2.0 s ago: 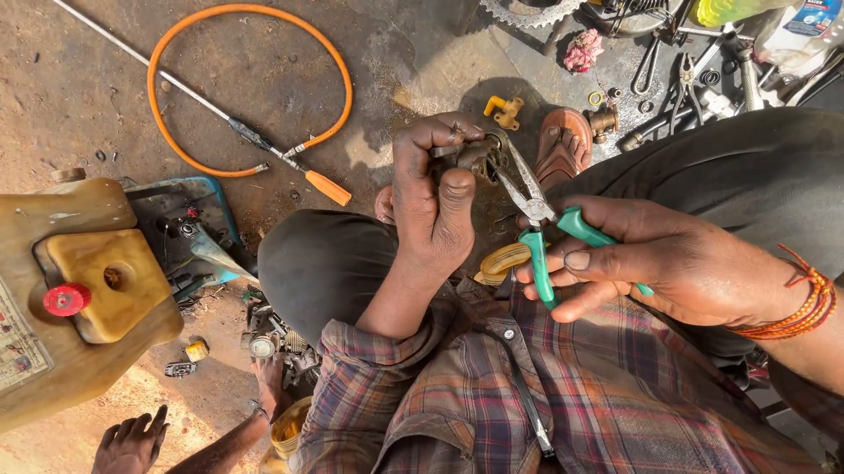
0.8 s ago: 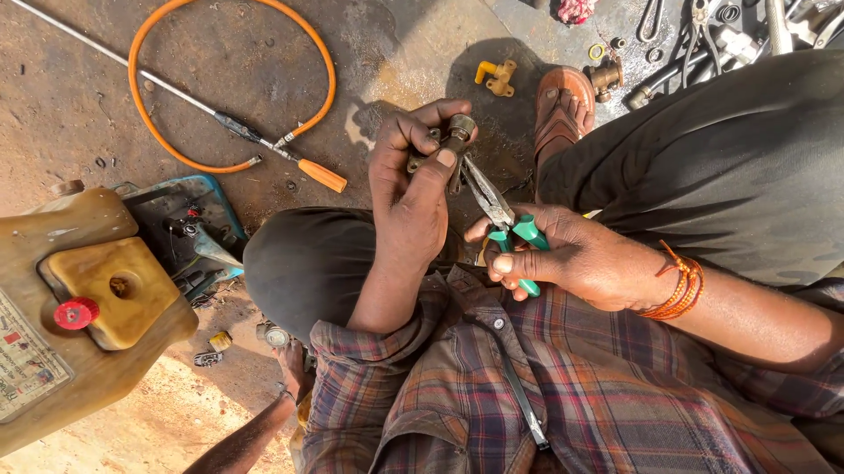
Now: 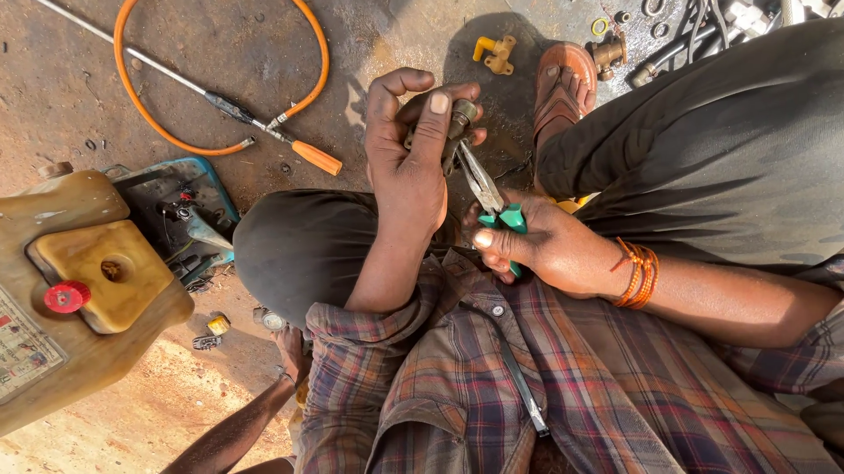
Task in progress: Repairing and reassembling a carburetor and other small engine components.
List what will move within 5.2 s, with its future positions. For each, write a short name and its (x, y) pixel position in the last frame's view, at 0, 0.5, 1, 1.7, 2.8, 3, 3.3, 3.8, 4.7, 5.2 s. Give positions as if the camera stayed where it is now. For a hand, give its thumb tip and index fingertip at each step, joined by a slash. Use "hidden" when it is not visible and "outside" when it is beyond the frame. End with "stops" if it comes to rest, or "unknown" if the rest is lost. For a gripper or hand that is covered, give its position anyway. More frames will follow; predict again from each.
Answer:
metal valve housing: (451, 132) (459, 143) (427, 129) (453, 127) (470, 160) (473, 180) (484, 207) (484, 189) (496, 206) (514, 264)
green-handled needle-nose pliers: (494, 207) (496, 218) (508, 196) (546, 164) (556, 197) (559, 206) (561, 223) (563, 217) (577, 239) (579, 288)
left hand: (440, 106)/(431, 88) (441, 115)/(429, 107) (400, 89)/(403, 74) (408, 101)/(438, 105) (453, 140)/(489, 99) (470, 139)/(496, 144) (496, 143)/(502, 174) (448, 125)/(484, 154) (461, 134)/(495, 169) (528, 203)/(544, 239)
right hand: (481, 237)/(475, 239) (480, 241)/(508, 269) (489, 234)/(472, 215) (526, 210)/(502, 161) (520, 199)/(509, 165) (523, 213)/(510, 183) (513, 222)/(505, 196) (499, 206)/(522, 197) (500, 245)/(530, 220) (517, 291)/(542, 264)

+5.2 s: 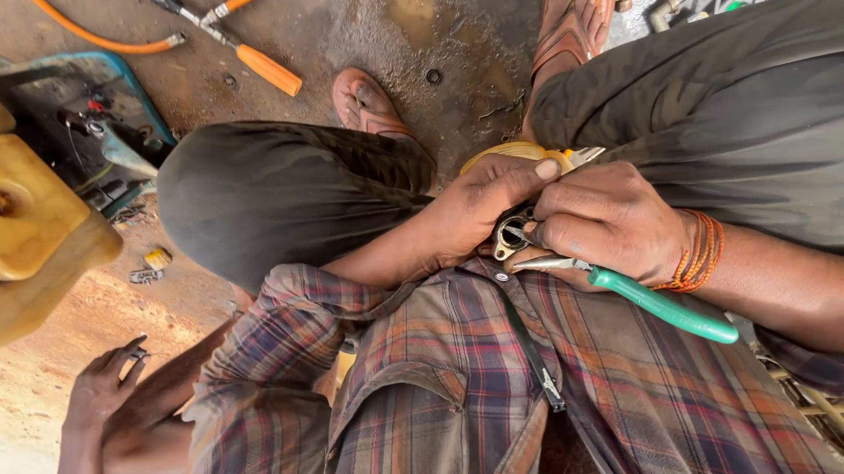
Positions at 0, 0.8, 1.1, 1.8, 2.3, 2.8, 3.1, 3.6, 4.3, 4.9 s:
metal valve housing: (514, 234) (514, 222) (517, 163) (465, 78) (427, 28) (401, 0) (508, 8) (501, 3) (540, 22) (546, 135)
green-handled needle-nose pliers: (588, 270) (593, 264) (681, 214) outside outside outside stops
green-handled screwdriver: hidden hidden hidden hidden hidden hidden hidden outside outside (779, 43)
left hand: (541, 164)/(551, 207) (546, 166)/(550, 207) (503, 83)/(517, 130) (485, 99)/(463, 32) (425, 43)/outside (404, 1)/outside (489, 20)/outside (509, 26)/outside (555, 75)/outside (596, 210)/(623, 65)
right hand: (518, 268)/(553, 241) (521, 263)/(552, 240) (567, 216)/(606, 181) outside (809, 2)/outside (686, 67)/(705, 49) (680, 60)/(711, 57) outside outside (799, 57)/outside

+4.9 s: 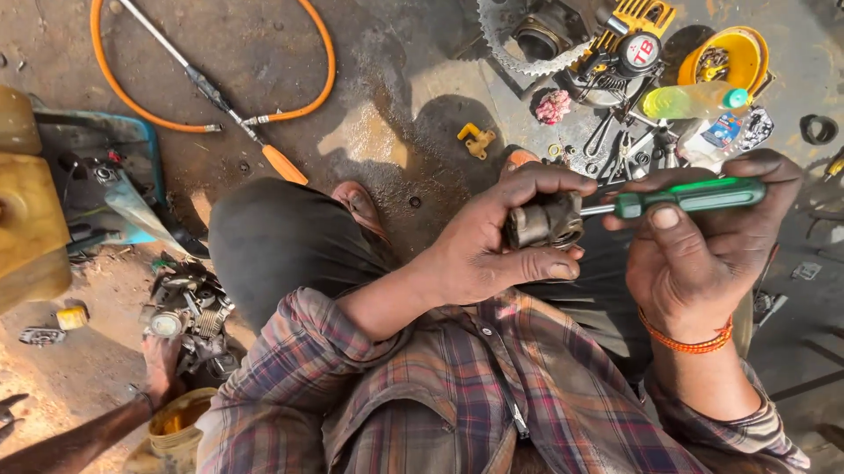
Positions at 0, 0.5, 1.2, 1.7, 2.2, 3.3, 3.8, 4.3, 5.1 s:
metal valve housing: (543, 222) (555, 212) (533, 213) hidden hidden (554, 173) (538, 176) (517, 166) (542, 185)
green-handled screwdriver: (653, 201) (656, 188) (654, 189) (617, 205) (579, 221) (535, 184) (519, 180) (509, 180) (596, 219)
dark steel slip-joint pliers: (638, 165) (638, 165) (638, 165) (638, 165) (638, 165) (638, 165) (638, 165) (642, 181) (752, 271)
left hand: (570, 269)/(585, 194) (571, 258)/(582, 173) (556, 242)/(562, 185) (541, 179)/(539, 131) (552, 258)/(557, 211) (545, 187)/(560, 162) (527, 188)/(540, 160) (498, 178)/(509, 155) (536, 207)/(588, 189)
right hand: (662, 207)/(725, 180) (666, 189)/(719, 160) (645, 192)/(693, 168) unknown

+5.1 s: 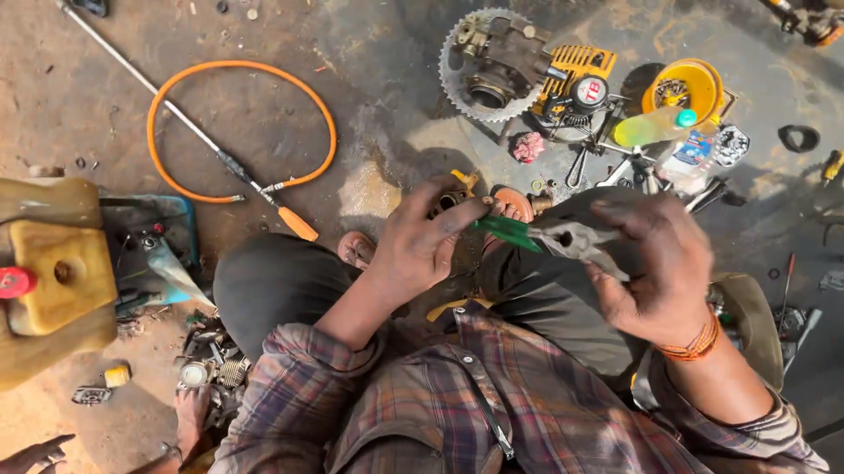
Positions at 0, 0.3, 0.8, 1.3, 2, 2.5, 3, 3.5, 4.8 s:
metal valve housing: (451, 205) (426, 211) hidden hidden (457, 240) (455, 240) (464, 235) (454, 231) (444, 272)
green-handled screwdriver: (501, 229) (497, 234) hidden hidden (447, 169) (479, 156) (484, 159) (486, 156) (504, 188)
dark steel slip-joint pliers: (591, 248) (615, 233) hidden hidden (478, 112) (543, 105) (538, 96) (557, 98) (589, 111)
left hand: (456, 226)/(482, 203) (453, 250)/(462, 224) (490, 158)/(482, 137) (458, 163)/(448, 147) (441, 202)/(473, 189) (440, 198)/(475, 190) (448, 200)/(475, 179) (454, 196)/(475, 163) (453, 244)/(470, 216)
right hand: (601, 267)/(636, 219) (597, 201)/(592, 189) (399, 268)/(387, 278) (338, 298)/(328, 313) (455, 153)/(466, 134) (512, 129)/(512, 111) (508, 134)/(513, 114) (511, 138)/(529, 107) (536, 168)/(545, 130)

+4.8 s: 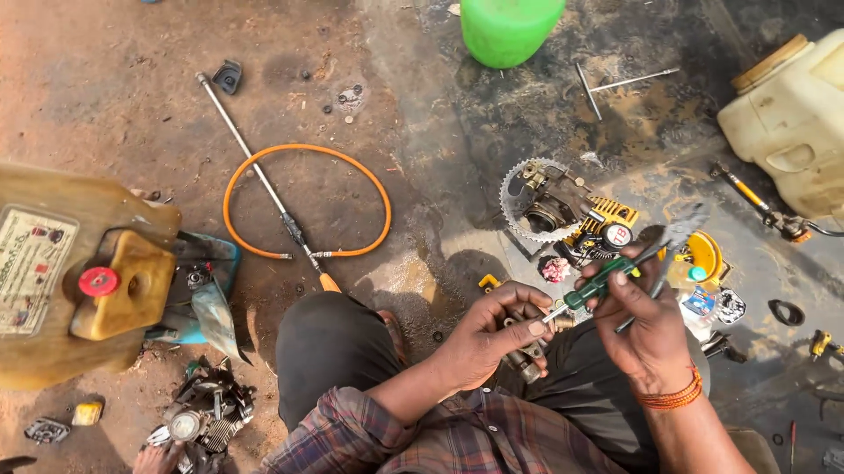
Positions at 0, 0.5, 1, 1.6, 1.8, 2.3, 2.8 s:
metal valve housing: (525, 353) (521, 356) (517, 344) (537, 302) (549, 301) (570, 323) (559, 323)
green-handled screwdriver: (588, 290) (570, 298) (582, 286) (598, 274) (611, 275) (621, 277) (620, 283)
dark steel slip-joint pliers: (669, 244) (648, 245) (665, 238) (670, 237) (672, 239) (669, 232) (684, 235)
left hand: (541, 328)/(553, 308) (548, 334)/(542, 318) (526, 321)/(520, 300) (540, 319)/(540, 291) (561, 322)/(560, 280) (576, 351)/(584, 292) (564, 359)/(575, 288)
right hand: (617, 278)/(625, 251) (599, 283)/(602, 259) (612, 280)/(615, 256) (629, 276)/(632, 253) (642, 269)/(643, 248) (650, 268)/(643, 245) (659, 270)/(647, 258)

